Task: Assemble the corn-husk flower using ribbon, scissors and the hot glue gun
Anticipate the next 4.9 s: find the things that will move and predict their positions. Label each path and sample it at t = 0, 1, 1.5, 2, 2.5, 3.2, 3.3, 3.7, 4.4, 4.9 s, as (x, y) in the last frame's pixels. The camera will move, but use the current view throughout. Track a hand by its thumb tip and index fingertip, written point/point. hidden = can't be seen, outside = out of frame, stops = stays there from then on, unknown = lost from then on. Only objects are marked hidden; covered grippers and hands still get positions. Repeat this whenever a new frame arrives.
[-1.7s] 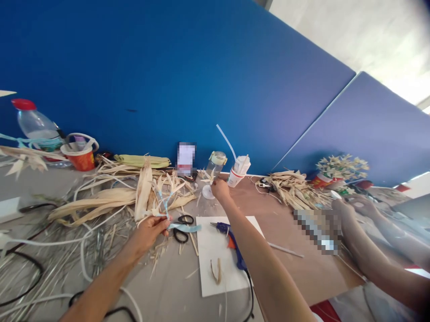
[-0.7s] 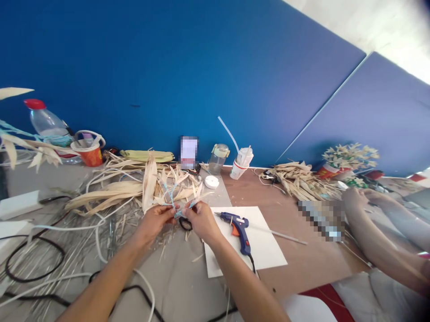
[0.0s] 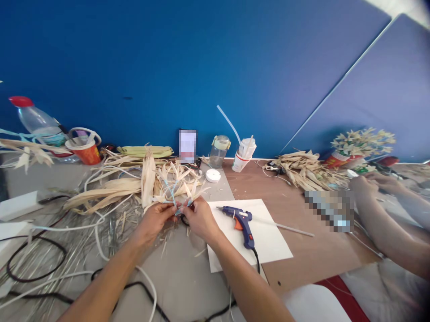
small corn-husk flower sprig: (194, 197) (190, 194) (187, 192) (188, 193) (188, 199) (188, 196) (189, 197) (201, 205) (201, 205) (200, 200)
left hand: (182, 208)/(183, 207) (179, 204)/(178, 204) (177, 204)/(176, 203) (178, 205)/(178, 205) (177, 204)/(177, 205) (173, 203)/(176, 203) (173, 203)/(176, 203) (178, 207)/(180, 207) (180, 212)/(179, 214) (175, 209)/(176, 208)
right hand: (184, 208)/(183, 209) (184, 209)/(183, 214) (211, 211)/(206, 211) (211, 198)/(205, 202) (174, 211)/(174, 212) (172, 209)/(178, 213) (173, 209)/(179, 213) (179, 212)/(184, 213) (180, 216)/(184, 216) (182, 212)/(184, 213)

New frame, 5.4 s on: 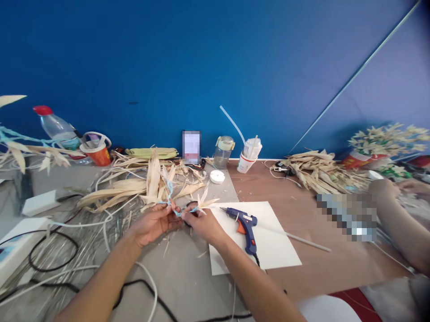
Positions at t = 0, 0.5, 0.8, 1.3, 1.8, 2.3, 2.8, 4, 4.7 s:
small corn-husk flower sprig: (202, 204) (200, 204) (200, 207) (199, 208) (192, 200) (190, 191) stops
blue hot glue gun: (247, 222) (247, 222) (247, 222) (247, 222) (247, 222) (247, 222) (246, 222) (205, 221) (205, 220)
left hand: (173, 207)/(174, 208) (176, 209)/(176, 210) (177, 211)/(178, 211) (184, 217)/(180, 212) (180, 210)/(176, 208) (177, 208)/(175, 204) (180, 210)/(178, 204) (177, 205)/(175, 199) (176, 205)/(176, 198)
right hand: (183, 212)/(183, 217) (185, 215)/(188, 218) (186, 217)/(188, 219) (187, 215)/(185, 218) (182, 220)/(184, 216) (250, 220)/(250, 226) (246, 226)/(254, 238) (197, 231)/(201, 233) (198, 230)/(197, 230)

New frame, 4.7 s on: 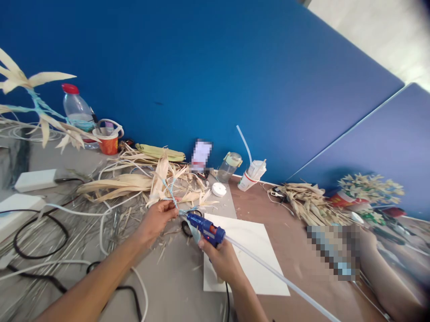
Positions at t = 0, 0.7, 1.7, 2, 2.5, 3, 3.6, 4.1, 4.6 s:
blue hot glue gun: (208, 231) (207, 232) (210, 233) (207, 233) (205, 233) (205, 233) (204, 232) (207, 234) (229, 233)
right hand: (201, 240)/(199, 239) (199, 241)/(195, 234) (200, 242)/(199, 240) (199, 242)/(198, 239) (197, 242)/(197, 238) (197, 242)/(196, 234) (197, 242)/(196, 233) (199, 243)/(197, 232) (223, 241)/(223, 245)

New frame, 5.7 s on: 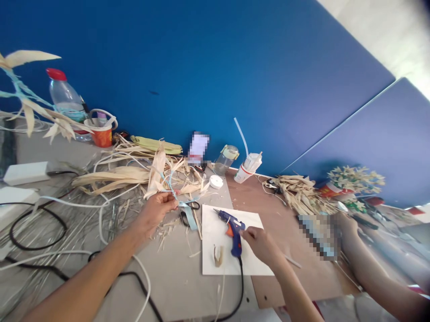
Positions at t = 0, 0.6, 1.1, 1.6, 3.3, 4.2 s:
corn-husk flower branch wrapped in blue ribbon: (171, 185) (173, 187) (176, 187) (177, 189) (179, 191) (169, 185)
small corn-husk flower sprig: (197, 188) (204, 196) (207, 200) (207, 205) hidden (210, 194)
left hand: (182, 202)/(182, 193) (183, 202)/(184, 194) (184, 204)/(185, 196) (186, 208)/(187, 200) (183, 212)/(187, 206) (182, 204)/(180, 198)
right hand: (241, 229)/(246, 241) (187, 206)/(182, 205) (188, 208)/(184, 210) (187, 213)/(186, 208) (195, 204)/(196, 210) (183, 211)/(186, 213)

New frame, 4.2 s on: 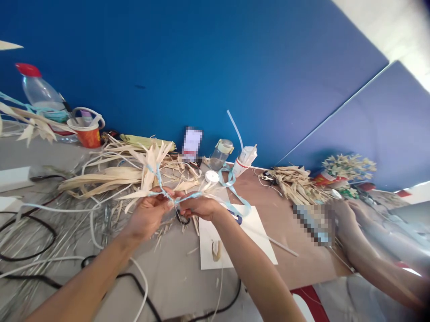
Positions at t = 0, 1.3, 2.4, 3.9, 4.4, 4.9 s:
corn-husk flower branch wrapped in blue ribbon: (161, 184) (172, 187) (171, 190) (174, 193) stops
small corn-husk flower sprig: (204, 191) (201, 197) (202, 200) stops
left hand: (175, 203)/(173, 197) (181, 206)/(182, 200) (180, 208)/(181, 209) (183, 212)/(185, 211) (182, 207)/(183, 207) (185, 208)/(183, 209)
right hand: (177, 210)/(181, 212) (184, 208)/(182, 214) (183, 215)/(186, 221) (187, 220)/(185, 227) (186, 217)/(188, 224) (184, 218)/(186, 225)

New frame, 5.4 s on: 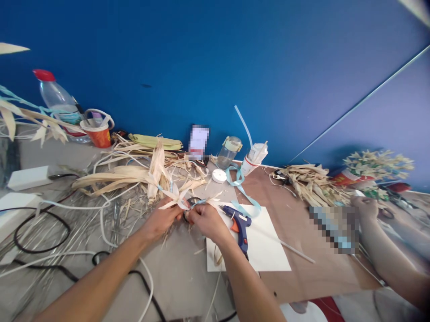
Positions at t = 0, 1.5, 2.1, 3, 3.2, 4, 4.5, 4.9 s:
small corn-husk flower sprig: (210, 201) (207, 201) (202, 194) (187, 183) (186, 183) (189, 182) (186, 182) (185, 183)
left hand: (189, 205)/(187, 212) (188, 206)/(184, 212) (190, 212)/(191, 206) (183, 200)/(181, 202) (184, 200)/(181, 205) stops
right hand: (191, 215)/(192, 224) (188, 215)/(187, 221) (190, 218)/(184, 223) (184, 215)/(188, 217) (184, 216)/(188, 216) (182, 217)/(186, 214) (181, 215)/(185, 217) (179, 217)/(183, 218)

